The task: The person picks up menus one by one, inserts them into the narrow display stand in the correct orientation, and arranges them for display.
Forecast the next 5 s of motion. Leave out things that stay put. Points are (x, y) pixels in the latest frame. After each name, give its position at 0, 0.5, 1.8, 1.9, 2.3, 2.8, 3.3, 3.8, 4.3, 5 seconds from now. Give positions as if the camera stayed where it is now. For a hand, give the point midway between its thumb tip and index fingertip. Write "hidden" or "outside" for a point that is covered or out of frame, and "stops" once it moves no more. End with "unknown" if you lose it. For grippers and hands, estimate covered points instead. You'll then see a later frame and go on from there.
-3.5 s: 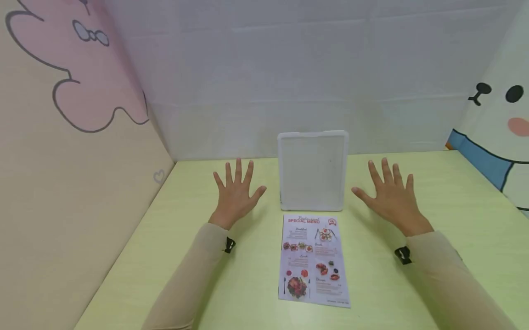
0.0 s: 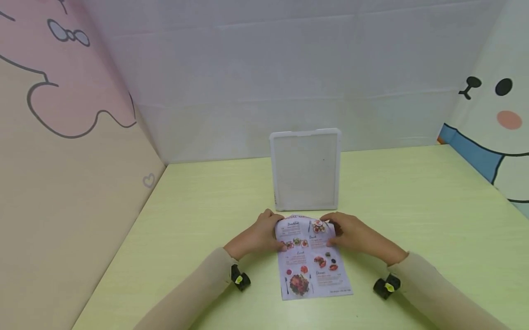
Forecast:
printed special menu sheet: (312, 254) (309, 253) (308, 234) (307, 229) (306, 211) (307, 198) (310, 174) (306, 155) (306, 142) (304, 125)
left hand: (285, 234) (284, 241) (285, 225) (286, 220) (284, 204) (285, 190) (286, 179) (283, 170) (281, 159) (278, 145)
right hand: (322, 232) (326, 236) (325, 221) (325, 216) (323, 216) (324, 214) (326, 191) (324, 171) (326, 161) (324, 145)

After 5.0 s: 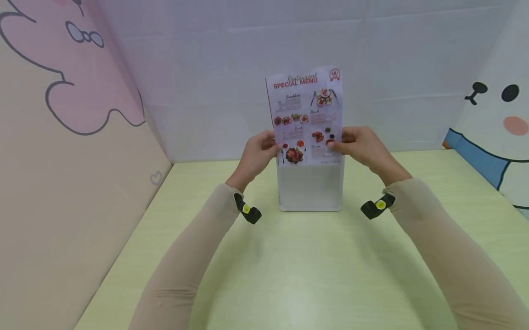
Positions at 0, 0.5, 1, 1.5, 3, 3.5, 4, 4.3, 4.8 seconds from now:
printed special menu sheet: (308, 122) (309, 109) stops
left hand: (281, 142) (283, 131) (282, 130) (280, 129) (279, 131) stops
right hand: (327, 143) (330, 131) (330, 129) (332, 128) stops

